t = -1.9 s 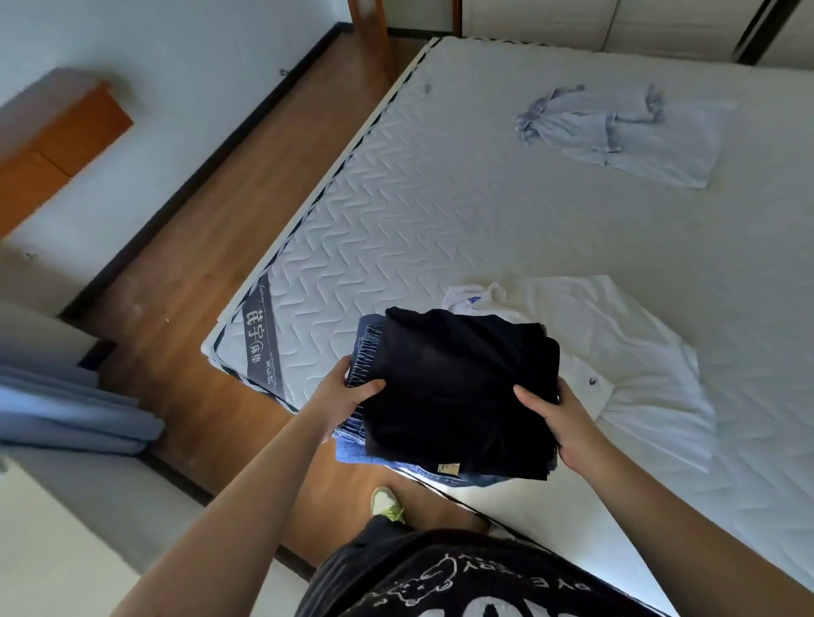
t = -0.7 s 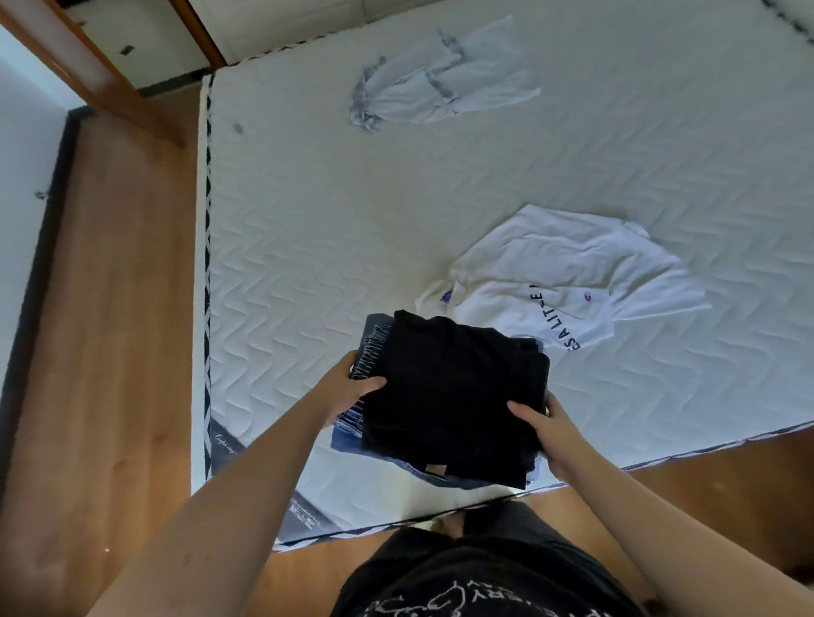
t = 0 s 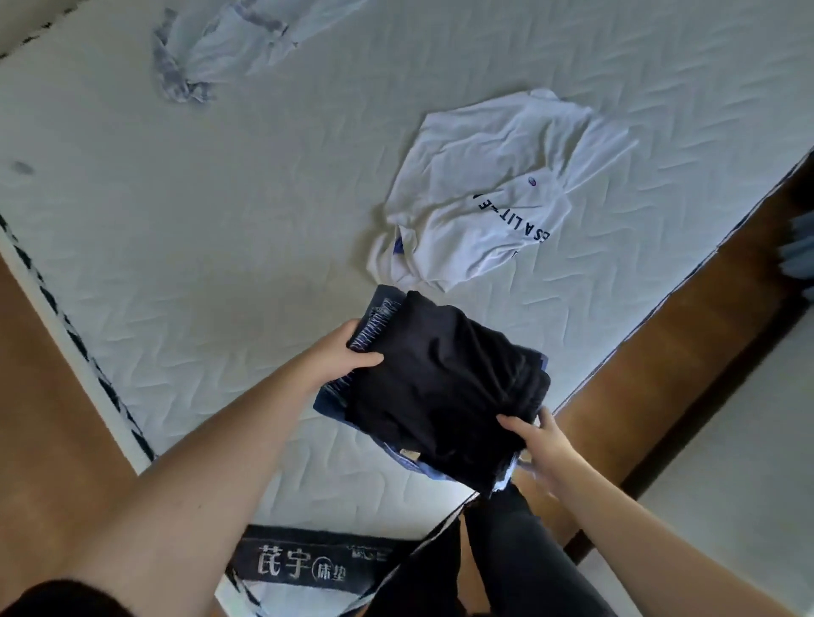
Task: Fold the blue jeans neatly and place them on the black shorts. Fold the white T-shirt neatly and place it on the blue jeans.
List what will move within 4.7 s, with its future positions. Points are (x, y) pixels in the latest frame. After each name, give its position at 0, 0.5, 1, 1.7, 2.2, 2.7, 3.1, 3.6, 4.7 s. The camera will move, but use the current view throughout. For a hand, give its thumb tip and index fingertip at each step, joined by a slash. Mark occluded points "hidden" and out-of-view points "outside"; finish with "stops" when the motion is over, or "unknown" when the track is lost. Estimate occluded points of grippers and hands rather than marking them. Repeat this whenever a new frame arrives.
left hand: (384, 358)/(373, 327) (384, 353)/(367, 328) (392, 346)/(383, 321) (410, 374)/(408, 345) (408, 394)/(404, 360) (437, 418)/(432, 386) (409, 448)/(405, 417) (459, 449)/(454, 390) (677, 303)/(644, 242)
right hand: (496, 420)/(511, 407) (470, 415)/(486, 408) (462, 432)/(471, 433) (457, 387)/(467, 358) (445, 382)/(458, 349) (480, 420)/(491, 388) (494, 445)/(500, 406) (557, 471)/(568, 412) outside

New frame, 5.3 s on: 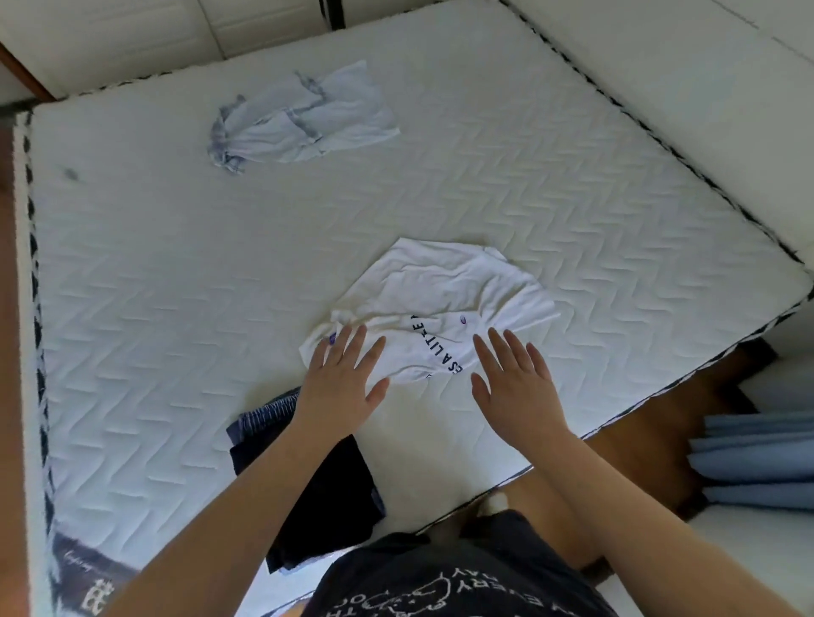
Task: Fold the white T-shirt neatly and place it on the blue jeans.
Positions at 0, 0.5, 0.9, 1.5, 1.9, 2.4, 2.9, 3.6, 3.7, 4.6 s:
white T-shirt with black lettering: (432, 305) (432, 305) (432, 305) (432, 305) (439, 308) (438, 301) (447, 293) (501, 282) (500, 278) (522, 314)
left hand: (384, 375)/(377, 336) (374, 360)/(351, 332) (350, 359)/(332, 335) (327, 367)/(312, 346) (323, 355)/(320, 355) (343, 364)/(342, 351) (372, 321)/(382, 325) (436, 214)/(419, 212) (429, 194)/(410, 207) (573, 218)/(566, 210)
right hand: (475, 375)/(481, 333) (434, 326)/(424, 298) (396, 335)/(384, 310) (345, 360)/(329, 339) (353, 351)/(366, 346) (404, 314)/(399, 321) (492, 293)/(481, 282) (619, 202)/(621, 183) (623, 219)/(624, 193) (595, 228)/(560, 217)

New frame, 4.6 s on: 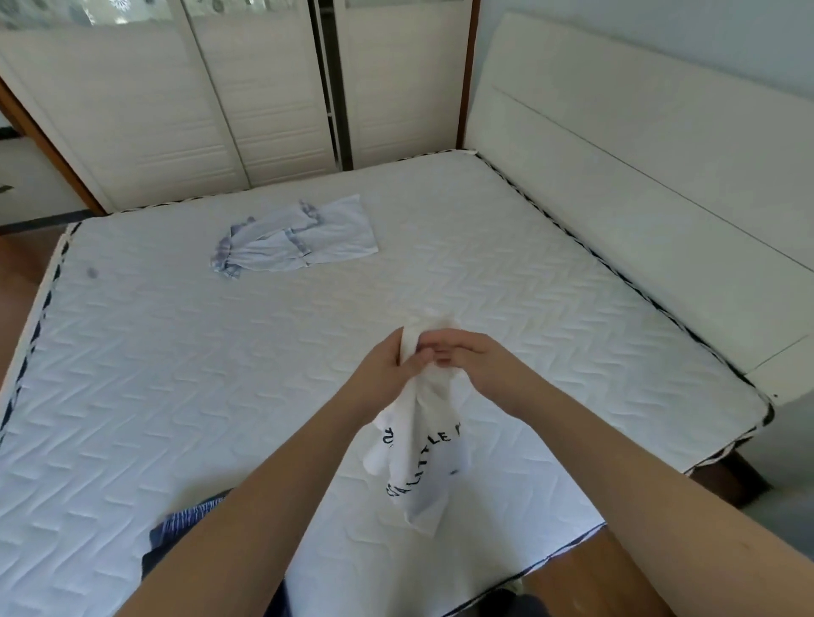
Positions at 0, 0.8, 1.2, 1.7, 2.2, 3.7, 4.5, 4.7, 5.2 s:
white T-shirt with black lettering: (422, 426) (467, 351) (476, 335) (481, 282) (496, 290) (409, 373) (407, 385) (410, 380) (412, 391)
left hand: (433, 345)/(436, 337) (468, 253)/(480, 259) (443, 246)/(461, 236) (389, 202)/(391, 210) (335, 194)/(333, 231) (356, 335)/(349, 325) (376, 494)/(364, 475) (376, 463)/(380, 465) (389, 482)/(367, 486)
right hand: (451, 355)/(417, 344) (474, 296)/(461, 284) (476, 284)/(467, 273) (520, 210)/(538, 209) (553, 193)/(555, 180) (444, 313)/(439, 309) (463, 438)/(463, 422) (464, 430)/(465, 416) (481, 442)/(502, 416)

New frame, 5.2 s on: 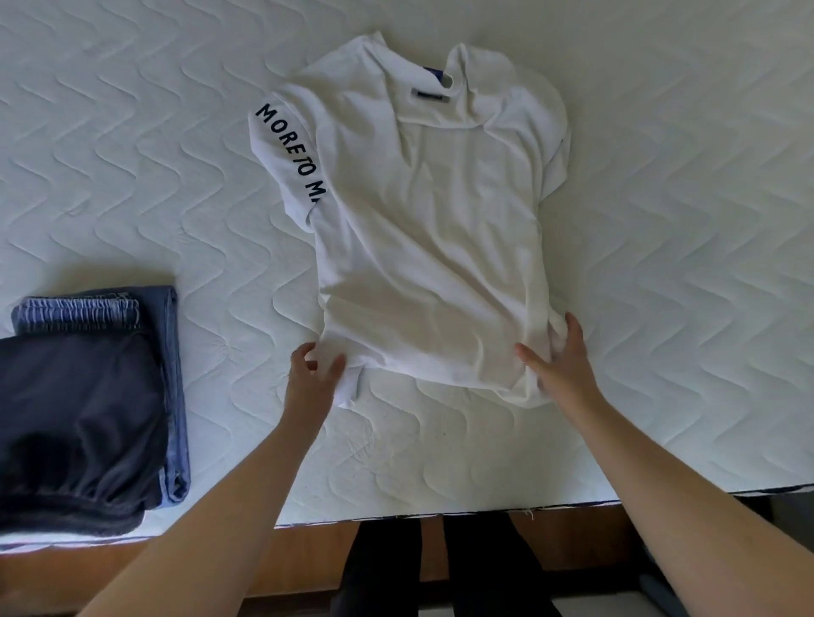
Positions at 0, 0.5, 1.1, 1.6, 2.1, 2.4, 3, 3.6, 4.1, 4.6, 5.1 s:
white T-shirt with black lettering: (426, 229) (426, 226) (417, 258) (417, 259) (418, 258) (417, 259) (414, 256) (421, 249) (420, 229) (430, 160) outside
left hand: (346, 356)/(317, 345) (335, 399)/(332, 372) (266, 425)/(260, 382) (271, 416)/(268, 384) (280, 407)/(285, 404) (232, 399)/(237, 377) (189, 389)/(212, 385) (162, 389)/(190, 372) (153, 378)/(172, 359) (92, 208)/(116, 154) unknown
right hand: (510, 347)/(565, 314) (534, 388)/(536, 384) (561, 437)/(570, 443) (568, 433)/(563, 430) (558, 427)/(560, 424) (588, 425)/(584, 422) (636, 398)/(637, 426) (666, 409)/(663, 396) (663, 397)/(665, 375) (772, 205)/(751, 183) outside

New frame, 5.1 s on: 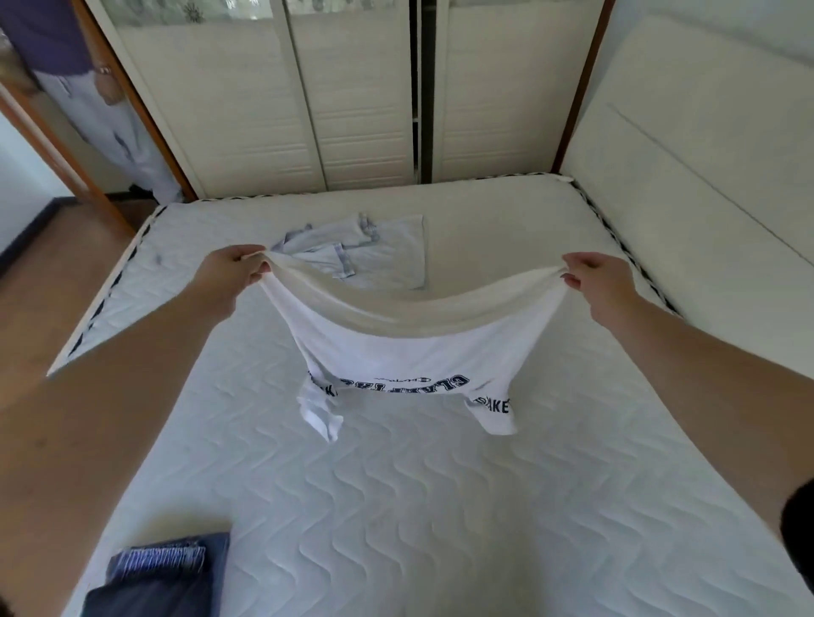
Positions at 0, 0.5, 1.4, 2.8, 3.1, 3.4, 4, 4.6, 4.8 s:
white T-shirt with black lettering: (410, 350) (417, 227) (421, 433) (422, 493) (426, 514) (425, 514) (428, 509) stops
left hand: (262, 260)/(266, 252) (220, 97)/(230, 96) (280, 535)/(281, 550) outside outside outside (315, 615)/(311, 610) (285, 479)/(274, 465) (293, 443)/(274, 432)
right hand: (569, 262)/(563, 260) (617, 116)/(605, 115) (574, 513)/(579, 515) outside outside outside (496, 551)/(498, 539) (375, 471)/(380, 450) (361, 455)/(367, 435)

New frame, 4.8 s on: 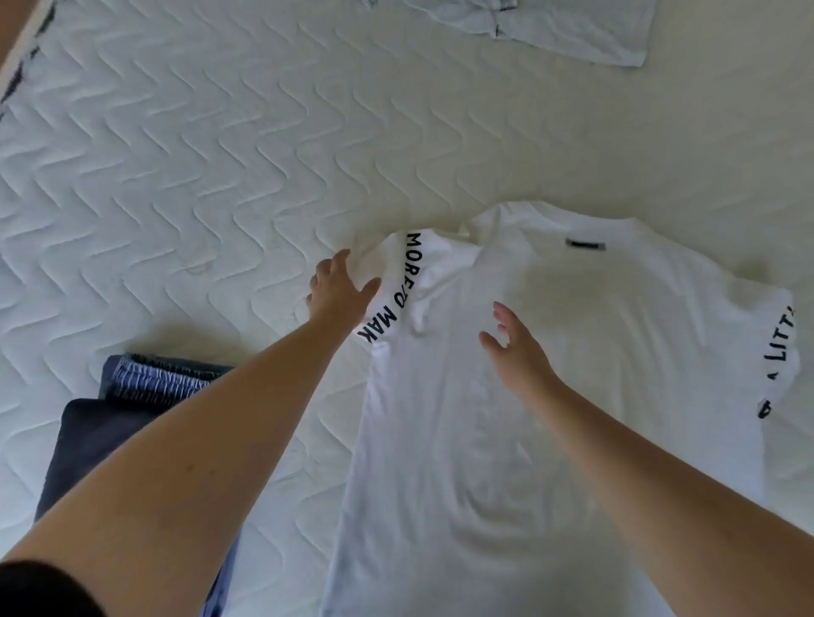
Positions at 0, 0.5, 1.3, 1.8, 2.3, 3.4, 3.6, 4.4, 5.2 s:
white T-shirt with black lettering: (566, 420) (553, 397) (544, 386) (539, 370) (543, 367) (517, 394) (517, 398) (514, 405) (524, 406)
left hand: (376, 280)/(346, 254) (331, 271)/(332, 252) (418, 240)/(410, 217) (404, 214)/(396, 227) (409, 323)/(405, 292) (337, 325)/(325, 330) (334, 336)/(322, 340) (342, 352)/(337, 360) (366, 371)/(361, 335)
right hand: (483, 332)/(495, 303) (438, 274)/(455, 243) (485, 221)/(487, 191) (521, 200)/(515, 194) (446, 287)/(449, 260) (401, 332)/(388, 302) (402, 333)/(387, 302) (403, 330)/(386, 304) (402, 384)/(399, 346)

